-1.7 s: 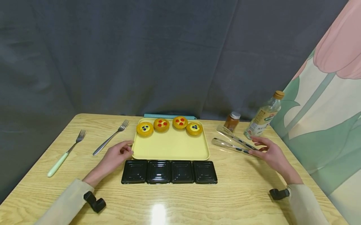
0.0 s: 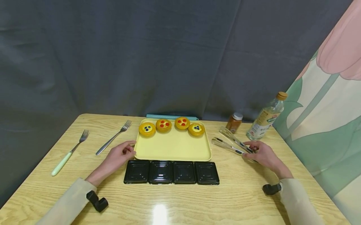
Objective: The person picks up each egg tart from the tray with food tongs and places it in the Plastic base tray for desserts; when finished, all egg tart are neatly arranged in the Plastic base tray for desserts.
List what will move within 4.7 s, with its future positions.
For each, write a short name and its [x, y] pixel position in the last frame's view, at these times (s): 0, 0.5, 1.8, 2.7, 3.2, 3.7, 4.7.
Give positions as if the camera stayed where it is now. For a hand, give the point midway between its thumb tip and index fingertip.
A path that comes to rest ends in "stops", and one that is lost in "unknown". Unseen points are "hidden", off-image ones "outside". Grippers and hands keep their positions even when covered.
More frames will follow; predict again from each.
metal food tongs: [236, 144] [236, 142] [223, 136] [214, 135] [213, 134] [213, 135] [215, 139]
right hand: [247, 149] [247, 148] [235, 141] [226, 139] [225, 139] [225, 139] [227, 145]

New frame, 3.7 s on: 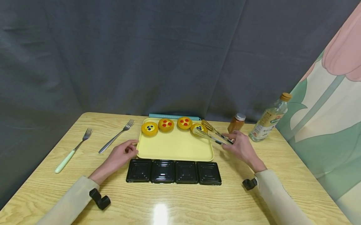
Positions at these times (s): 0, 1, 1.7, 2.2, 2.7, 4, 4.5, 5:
metal food tongs: [215, 135] [218, 140] [218, 147] [221, 154] [224, 160] [235, 177] stops
egg tart with blueberries: [199, 130] [199, 135] [198, 141] [199, 146] [202, 152] [209, 166] stops
right hand: [227, 140] [229, 145] [232, 152] [234, 157] [238, 164] [247, 183] stops

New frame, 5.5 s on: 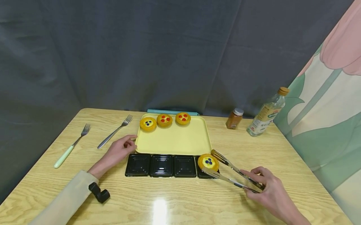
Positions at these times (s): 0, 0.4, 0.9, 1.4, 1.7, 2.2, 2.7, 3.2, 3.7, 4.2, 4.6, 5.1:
metal food tongs: [235, 173] [234, 171] [230, 160] [223, 150] [218, 144] [213, 137] [209, 132] [204, 127] [201, 125] stops
right hand: [246, 179] [246, 178] [242, 166] [235, 155] [231, 149] [226, 142] [221, 137] [217, 132] [214, 130] stops

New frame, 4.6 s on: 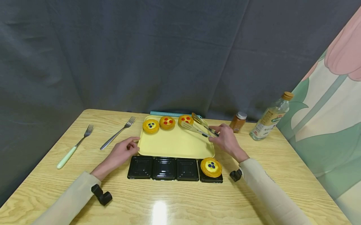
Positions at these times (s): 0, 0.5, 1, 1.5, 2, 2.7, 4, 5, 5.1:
metal food tongs: [201, 127] [202, 127] [203, 129] [205, 133] [208, 137] [213, 144] [217, 167] [215, 175] [215, 174]
egg tart with red berries: [186, 121] [186, 122] [187, 123] [188, 127] [189, 131] [191, 135] [189, 154] [186, 163] [186, 163]
right hand: [214, 133] [214, 133] [216, 134] [218, 139] [221, 143] [226, 150] [230, 173] [227, 180] [227, 181]

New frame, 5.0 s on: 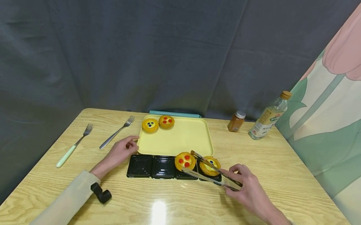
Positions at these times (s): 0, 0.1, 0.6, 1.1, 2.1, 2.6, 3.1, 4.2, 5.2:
metal food tongs: [213, 173] [213, 173] [214, 173] [214, 169] [204, 149] [199, 139] [196, 131] [183, 126] [183, 126]
right hand: [225, 179] [226, 179] [227, 179] [227, 174] [217, 154] [213, 145] [211, 137] [198, 130] [196, 131]

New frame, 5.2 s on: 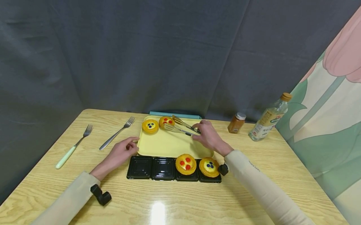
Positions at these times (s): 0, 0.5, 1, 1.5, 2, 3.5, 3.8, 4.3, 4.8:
metal food tongs: [183, 128] [184, 128] [185, 128] [187, 129] [190, 137] [192, 167] [193, 168] [195, 170] [196, 167]
egg tart with red berries: [167, 123] [167, 124] [167, 124] [168, 125] [166, 130] [163, 160] [163, 161] [165, 163] [165, 164]
right hand: [196, 132] [196, 132] [199, 132] [201, 135] [203, 143] [207, 171] [207, 171] [209, 173] [211, 171]

